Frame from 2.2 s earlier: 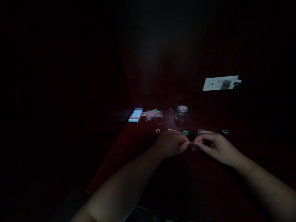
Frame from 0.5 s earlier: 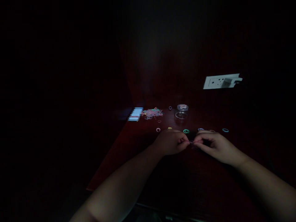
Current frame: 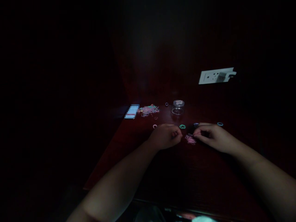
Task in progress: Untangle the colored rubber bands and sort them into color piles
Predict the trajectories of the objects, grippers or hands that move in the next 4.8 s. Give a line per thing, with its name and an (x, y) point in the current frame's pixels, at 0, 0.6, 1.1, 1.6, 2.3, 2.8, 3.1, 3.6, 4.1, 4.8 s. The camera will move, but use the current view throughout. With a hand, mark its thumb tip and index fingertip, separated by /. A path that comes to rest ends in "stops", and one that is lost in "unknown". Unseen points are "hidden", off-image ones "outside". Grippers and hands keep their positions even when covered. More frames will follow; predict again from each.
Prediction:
small pink rubber band: (156, 118) (156, 118) (156, 118) (156, 118) (156, 118) (156, 118) (156, 118) (156, 118) (157, 118) (173, 122)
left hand: (180, 136)/(180, 138) (182, 137)/(183, 135) (182, 138)/(183, 136) (182, 138)/(183, 137) (182, 138)/(183, 137) (144, 117)/(148, 114) (150, 121)/(155, 118) (152, 121)/(157, 118) (153, 120)/(157, 119) (170, 124)/(169, 123)
right hand: (194, 136)/(195, 139) (192, 137)/(192, 141) (193, 136)/(193, 139) (194, 137)/(193, 140) (197, 133)/(195, 136) (198, 127)/(196, 129) (197, 128)/(194, 130) (196, 129)/(193, 131) (196, 129)/(192, 132) (192, 131)/(191, 134)

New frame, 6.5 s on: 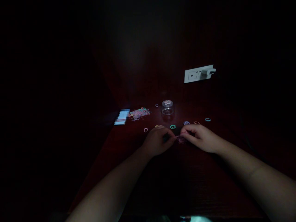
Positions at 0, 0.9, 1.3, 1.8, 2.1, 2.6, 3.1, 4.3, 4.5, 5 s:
small pink rubber band: (179, 136) (177, 139) (179, 138) (180, 137) (178, 138) (171, 132) (173, 131) (177, 137) (176, 136) (178, 134)
left hand: (175, 137)/(174, 138) (175, 139)/(174, 140) (175, 140)/(174, 141) (175, 140)/(174, 141) (174, 138)/(173, 139) (170, 132)/(168, 134) (170, 132)/(169, 134) (175, 138)/(174, 138) stops
right hand: (180, 135)/(182, 139) (188, 127)/(188, 130) (187, 138)/(185, 140) (187, 136)/(188, 138) (186, 132)/(186, 135) (186, 130)/(181, 132) (181, 141)/(179, 139) (178, 136)/(179, 140) (178, 136)/(180, 140) (181, 133)/(182, 136)

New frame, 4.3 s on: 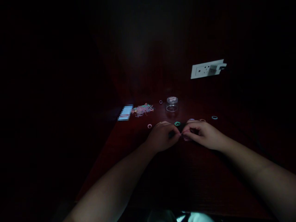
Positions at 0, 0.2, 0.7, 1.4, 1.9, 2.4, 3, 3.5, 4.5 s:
small pink rubber band: hidden hidden hidden hidden hidden hidden hidden (144, 116) (182, 126)
left hand: (180, 135)/(179, 135) (179, 135)/(178, 136) (178, 134)/(177, 135) (178, 133)/(176, 134) (164, 123)/(164, 124) (144, 120)/(147, 116) (148, 118)/(148, 114) (146, 118)/(147, 116) (178, 126)/(178, 123)
right hand: (183, 134)/(184, 137) (183, 133)/(185, 137) (186, 130)/(187, 133) (187, 131)/(185, 133) (187, 131)/(184, 134) (187, 128)/(184, 131) (187, 127)/(185, 131) (188, 126)/(186, 130) (185, 128)/(181, 126)

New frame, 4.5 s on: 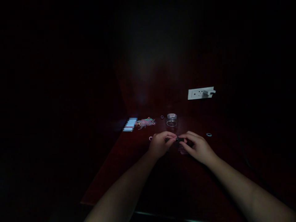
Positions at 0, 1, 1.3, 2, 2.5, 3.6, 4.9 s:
left hand: (176, 139)/(176, 137) (177, 141)/(178, 140) (178, 143)/(178, 142) (177, 140)/(179, 139) (174, 141)/(175, 139) (172, 142)/(174, 142) (173, 143)/(172, 144)
right hand: (181, 142)/(178, 139) (181, 143)/(180, 144) (181, 144)/(180, 144) (182, 141)/(180, 142) (180, 140)/(178, 141) (178, 140)/(178, 143) (178, 142)/(179, 145)

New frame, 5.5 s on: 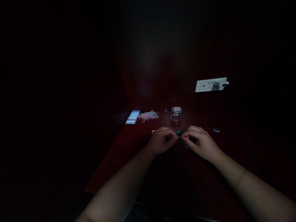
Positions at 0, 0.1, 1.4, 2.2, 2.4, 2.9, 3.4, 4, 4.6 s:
small pink rubber band: (179, 137) (180, 137) (187, 141) (186, 141) (186, 141) hidden hidden hidden hidden
small pink rubber band: hidden hidden hidden hidden hidden hidden hidden (144, 122) (181, 136)
left hand: (178, 138)/(176, 140) (177, 138)/(176, 140) (176, 137)/(175, 139) (176, 137)/(175, 139) (177, 137)/(175, 139) (146, 118)/(148, 119) (141, 125)/(142, 121) (146, 124)/(146, 122) (177, 136)/(179, 137)
right hand: (184, 137)/(183, 139) (184, 137)/(183, 139) (191, 140)/(190, 143) (190, 140)/(188, 143) (190, 140)/(188, 143) (192, 135)/(191, 139) (192, 133)/(193, 137) (192, 132)/(193, 138) (185, 139)/(184, 138)

